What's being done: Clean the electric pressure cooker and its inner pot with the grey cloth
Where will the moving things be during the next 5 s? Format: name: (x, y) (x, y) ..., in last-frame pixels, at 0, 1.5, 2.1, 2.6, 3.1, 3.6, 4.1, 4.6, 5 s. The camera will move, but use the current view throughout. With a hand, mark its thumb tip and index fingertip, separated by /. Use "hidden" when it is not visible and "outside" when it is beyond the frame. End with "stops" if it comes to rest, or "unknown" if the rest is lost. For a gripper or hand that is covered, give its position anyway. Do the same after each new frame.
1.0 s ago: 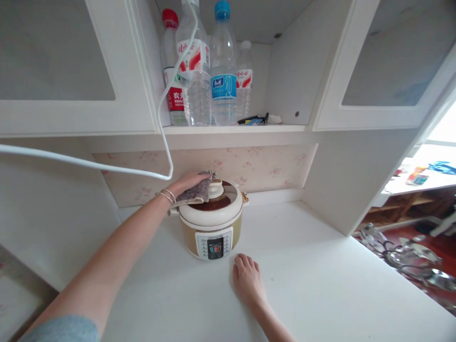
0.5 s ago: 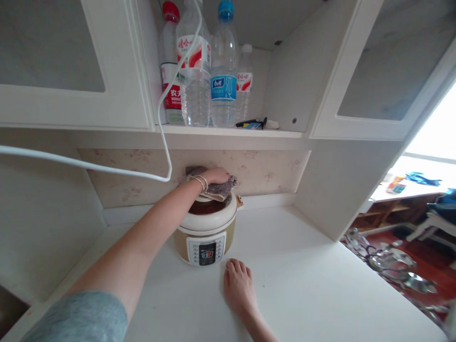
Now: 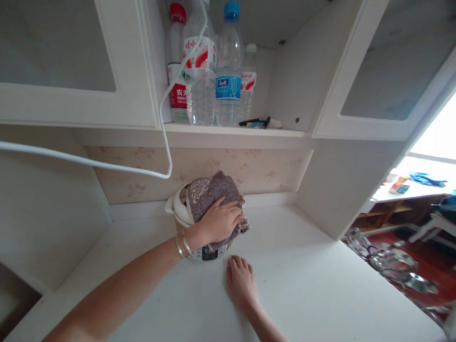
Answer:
grey cloth: (214, 198) (233, 189) (203, 199) (195, 194) (220, 188) (223, 202) (184, 200) (205, 178) (224, 180)
left hand: (241, 216)/(243, 215) (255, 199)/(252, 202) (208, 215)/(214, 206) (200, 177)/(200, 175) (243, 181)/(237, 183) (249, 221)/(246, 220) (182, 189)/(185, 189) (217, 164)/(211, 169) (251, 187)/(244, 187)

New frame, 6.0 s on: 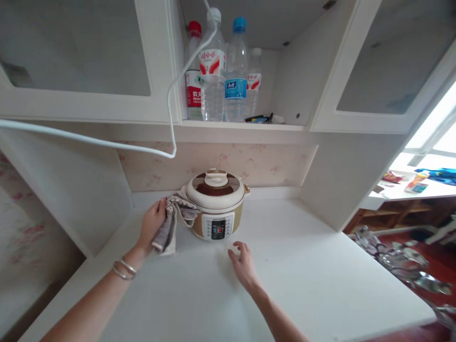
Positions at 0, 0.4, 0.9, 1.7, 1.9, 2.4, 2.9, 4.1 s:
grey cloth: (170, 222) (196, 268) (240, 278) (260, 276) (272, 269) (272, 267) (311, 268) (311, 268)
left hand: (165, 199)/(170, 205) (211, 257)/(217, 247) (217, 263)/(225, 257) unknown
right hand: (231, 252)/(231, 246) (212, 266)/(213, 253) (259, 256)/(241, 256) (274, 267)/(265, 264) (285, 262)/(278, 259) (282, 263)/(276, 257) (303, 275)/(323, 270) (254, 201)/(252, 201)

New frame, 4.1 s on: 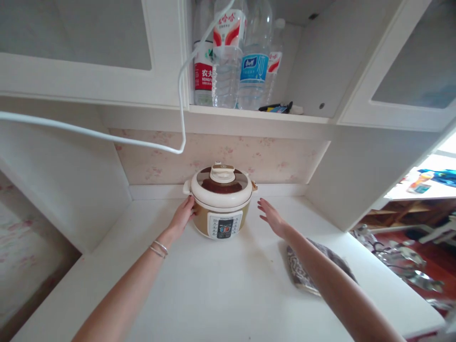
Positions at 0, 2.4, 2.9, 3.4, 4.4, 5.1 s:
electric pressure cooker: (222, 201) (292, 201) stops
left hand: (195, 199)/(198, 197) (190, 273)/(197, 271) (191, 273)/(198, 271) (192, 275)/(198, 274) (188, 275)/(193, 271) (188, 274)/(193, 271)

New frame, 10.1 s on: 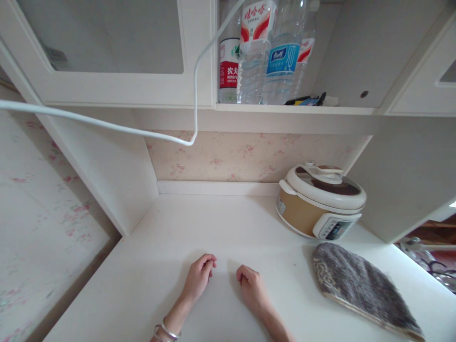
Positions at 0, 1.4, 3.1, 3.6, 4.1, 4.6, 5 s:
grey cloth: (361, 287) (361, 287) (361, 287) (279, 280) (205, 274) (124, 277) (135, 267)
electric pressure cooker: (321, 202) hidden (175, 198) (175, 196) (169, 198) stops
right hand: (246, 281)/(239, 283) (291, 290)/(285, 291) (301, 293)/(296, 293) unknown

